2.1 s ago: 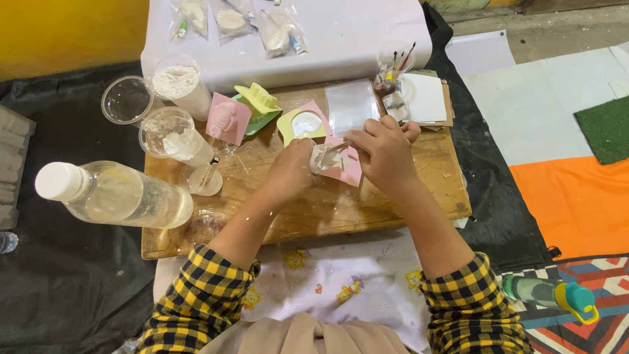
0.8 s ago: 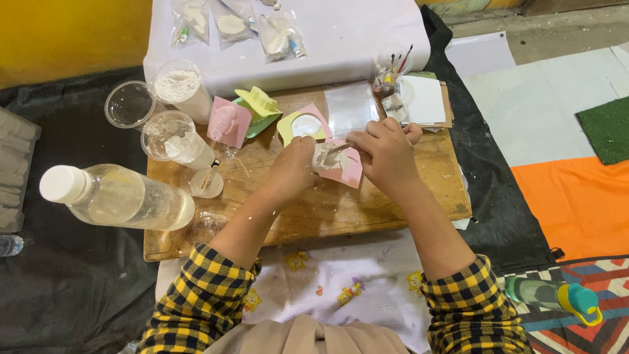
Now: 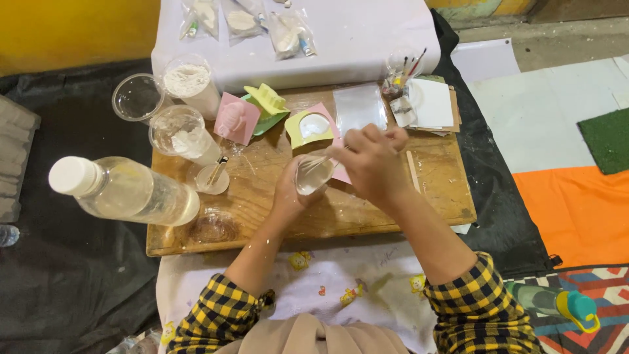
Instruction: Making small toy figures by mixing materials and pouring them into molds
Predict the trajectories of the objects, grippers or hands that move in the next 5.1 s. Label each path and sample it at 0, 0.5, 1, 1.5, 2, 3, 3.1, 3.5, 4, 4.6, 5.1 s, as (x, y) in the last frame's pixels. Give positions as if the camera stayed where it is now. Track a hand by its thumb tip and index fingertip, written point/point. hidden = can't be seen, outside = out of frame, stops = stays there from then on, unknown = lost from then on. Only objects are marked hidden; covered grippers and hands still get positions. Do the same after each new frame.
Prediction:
small clear mixing cup: (313, 174) (289, 194) (285, 195) stops
thin wooden paintbrush: (322, 161) (285, 180) hidden hidden hidden hidden (295, 187) (295, 197) (296, 187) stops
left hand: (330, 187)/(318, 156) (305, 211)/(287, 181) (295, 201)/(283, 185) (294, 200)/(280, 187) (299, 206)/(279, 187) stops
right hand: (341, 154)/(335, 157) (300, 174)/(296, 181) (293, 185)/(295, 191) (291, 194)/(292, 199) (295, 190)/(290, 192) (304, 180)/(302, 179) (318, 180)/(316, 183) (303, 188)/(304, 179) (342, 109)/(342, 110) (368, 122)/(365, 121) (426, 117)/(453, 105)

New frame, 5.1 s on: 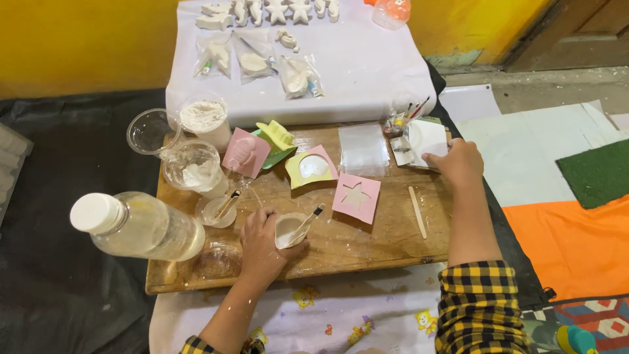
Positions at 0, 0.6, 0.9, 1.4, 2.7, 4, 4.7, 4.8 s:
pink star mold: (356, 197) (356, 197) (356, 197) (356, 197) (356, 197) (358, 196) (332, 178) (327, 171)
yellow and pink round mold: (312, 167) (312, 167) (312, 167) (288, 180) (351, 49) (341, 55) stops
white paper card: (429, 142) (516, 114) (306, 159) (308, 166) (343, 70) (334, 68) stops
right hand: (426, 156)/(450, 146) (511, 140)/(519, 138) (331, 165)/(317, 160) (318, 185)/(312, 174) (364, 61)/(364, 55) (379, 205)/(377, 194) (345, 190)/(347, 173) (339, 184)/(341, 168)

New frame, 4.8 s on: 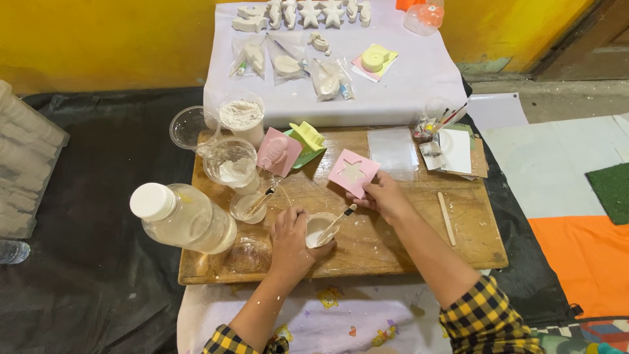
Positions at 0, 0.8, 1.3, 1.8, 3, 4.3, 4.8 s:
pink star mold: (354, 173) (348, 150) stops
large clear plastic bottle: (190, 219) (190, 219) (190, 219) (190, 219) (190, 219) (263, 276) (272, 262)
left hand: (335, 245)/(311, 224) (335, 244)/(314, 220) (335, 246)/(313, 221) (331, 246)/(312, 221) (232, 223)/(137, 215) (267, 300)/(242, 252) (269, 298)/(260, 236)
right hand: (365, 186)/(367, 171) (331, 224)/(335, 207) (346, 228)/(349, 231) (335, 229)/(340, 233) (165, 225)/(142, 167) (286, 298)/(277, 265) (292, 285)/(282, 258)

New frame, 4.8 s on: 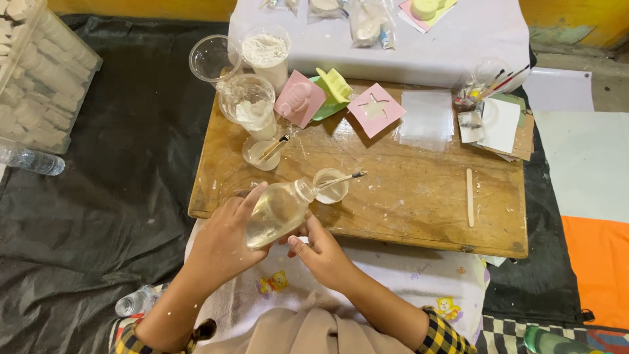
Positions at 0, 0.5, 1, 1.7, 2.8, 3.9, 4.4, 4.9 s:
large clear plastic bottle: (275, 212) (279, 208) (281, 208) (277, 203) (201, 166) (209, 166) (203, 167) (206, 162)
white bottle cap: hidden hidden hidden (305, 239) hidden (174, 135) (171, 137) (177, 132)
left hand: (267, 246)/(266, 185) (270, 242)/(273, 180) (271, 240)/(276, 178) (277, 236)/(265, 172) (239, 177)/(153, 149) (247, 179)/(162, 153) (239, 179)/(160, 154) (257, 202)/(179, 199)
right hand: (290, 238)/(286, 210) (294, 232)/(295, 200) (295, 233)/(294, 204) (301, 232)/(300, 191) (182, 160)/(167, 136) (178, 164)/(171, 139) (187, 140)/(168, 145) (293, 156)/(300, 129)

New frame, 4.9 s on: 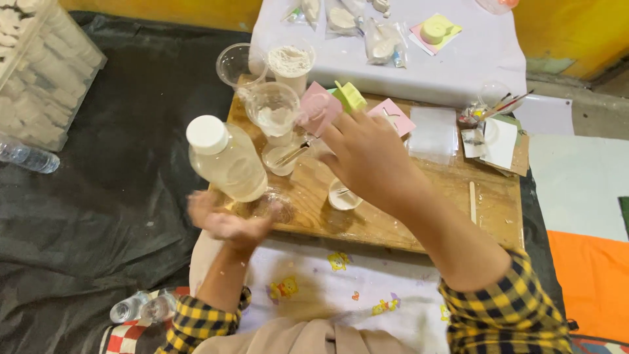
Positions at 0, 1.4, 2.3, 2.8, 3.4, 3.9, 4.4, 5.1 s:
thin wooden paintbrush: (344, 192) (355, 188) (349, 193) (353, 199) (350, 202) (353, 204) (353, 200) (347, 185)
left hand: (282, 204)/(209, 198) (355, 215)/(341, 181) (353, 210)/(341, 180) (351, 211)/(338, 181) (355, 213)/(337, 184) (354, 214)/(336, 186) (354, 211)/(336, 187) (351, 210)/(331, 186)
right hand: (321, 161)/(330, 136) (376, 186)/(376, 195) (365, 187)/(364, 195) (364, 196)/(367, 203) (366, 195)/(367, 201) (382, 192)/(380, 205) (380, 182)/(377, 193) (325, 141)/(328, 119)

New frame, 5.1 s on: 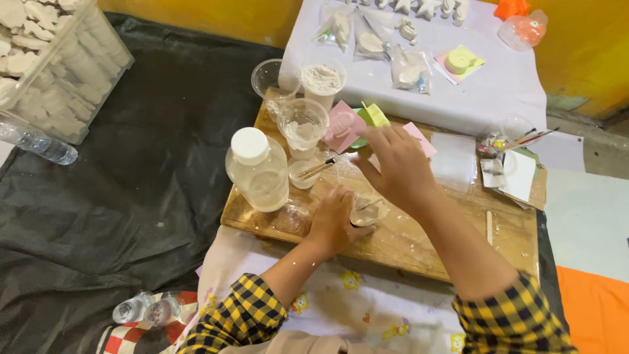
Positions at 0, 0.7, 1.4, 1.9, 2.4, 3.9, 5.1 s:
clear plastic spoon: (282, 114) (301, 117) (320, 120) (329, 118) (362, 137) (309, 128) (331, 121)
right hand: (355, 159)/(360, 137) (311, 120)/(319, 123) (350, 98)/(338, 112) (372, 101)/(357, 110) (416, 126)/(407, 133) (313, 113)/(317, 123) (373, 106)/(358, 117)

